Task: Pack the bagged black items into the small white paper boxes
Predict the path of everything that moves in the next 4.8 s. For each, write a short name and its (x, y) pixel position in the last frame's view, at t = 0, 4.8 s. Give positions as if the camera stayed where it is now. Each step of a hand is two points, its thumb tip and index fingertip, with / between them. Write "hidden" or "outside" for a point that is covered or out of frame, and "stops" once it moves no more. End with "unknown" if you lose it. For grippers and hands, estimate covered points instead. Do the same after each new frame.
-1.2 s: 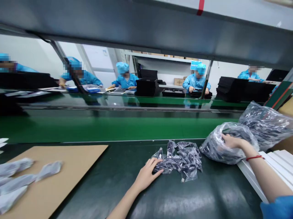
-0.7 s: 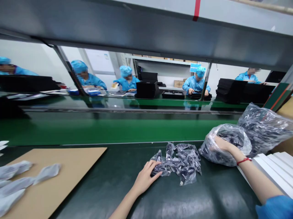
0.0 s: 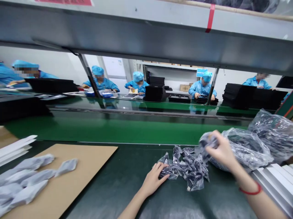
handful of bagged black items: (208, 145) (194, 170)

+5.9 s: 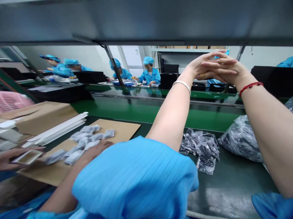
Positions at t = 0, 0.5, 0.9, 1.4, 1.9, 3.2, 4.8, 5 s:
left hand: (215, 68)/(217, 82) (210, 92)/(213, 100) (202, 147)/(208, 142) (200, 150)/(206, 144) (200, 150)/(205, 144) unknown
right hand: (235, 79)/(219, 63) (214, 93)/(217, 99) (197, 149)/(193, 144) (194, 150)/(190, 150) (197, 148)/(190, 153) (191, 154)/(192, 143) unknown

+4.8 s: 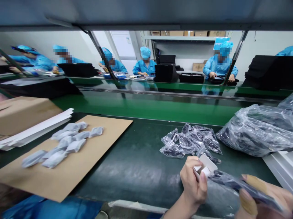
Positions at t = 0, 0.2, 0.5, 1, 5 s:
small white paper box: (203, 167) (204, 169) (204, 169) hidden outside
bagged black item: hidden hidden (211, 179) (197, 170) hidden
left hand: (201, 173)/(201, 165) (207, 180)/(201, 163) (211, 176)/(202, 163) unknown

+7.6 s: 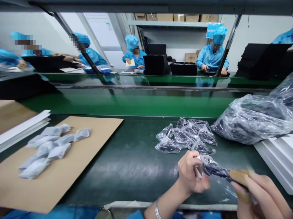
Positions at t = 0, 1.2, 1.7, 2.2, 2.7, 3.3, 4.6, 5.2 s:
small white paper box: (197, 165) (198, 170) (199, 173) (199, 175) (197, 174) (192, 154) (196, 163) (194, 162)
bagged black item: (217, 171) (222, 175) (210, 163) (212, 174) (209, 169) (193, 154) hidden hidden
left hand: (207, 173)/(203, 163) (221, 185)/(206, 158) (216, 173)/(208, 159) (217, 177)/(202, 160) (213, 172)/(207, 163) (200, 155)/(192, 147) (200, 164)/(195, 156) (202, 163)/(194, 157)
right hand: (231, 187)/(232, 184) (233, 186)/(215, 170) (224, 181)/(210, 176) (234, 190)/(212, 172) (224, 187)/(210, 178) (205, 161)/(196, 158) (193, 168)/(191, 168) (203, 164)/(195, 160)

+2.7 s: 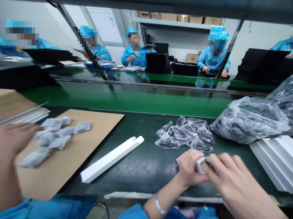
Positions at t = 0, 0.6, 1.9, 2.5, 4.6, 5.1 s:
small white paper box: (196, 164) (192, 148) (195, 155) (194, 154) outside outside
bagged black item: (207, 162) (192, 147) hidden hidden hidden hidden
left hand: (210, 165)/(205, 157) (198, 151)/(191, 143) (199, 158)/(194, 150) (200, 157)/(193, 151) unknown
right hand: (220, 177)/(207, 169) (203, 154)/(195, 151) (192, 161)/(190, 161) (201, 157)/(194, 153) outside outside

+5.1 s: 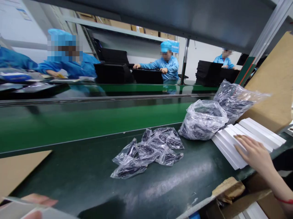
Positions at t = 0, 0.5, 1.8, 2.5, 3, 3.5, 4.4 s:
small white paper box: hidden hidden (119, 189) (96, 203) (107, 211) (115, 194) (107, 207)
bagged black item: (129, 169) (129, 169) (187, 176) (167, 169) (170, 174) (165, 175) hidden
right hand: (241, 142)/(240, 135) (235, 141)/(236, 133) (175, 186)/(172, 179) (148, 182)/(154, 191) (146, 183)/(146, 173) (162, 177)/(156, 177) (156, 186)/(152, 191)

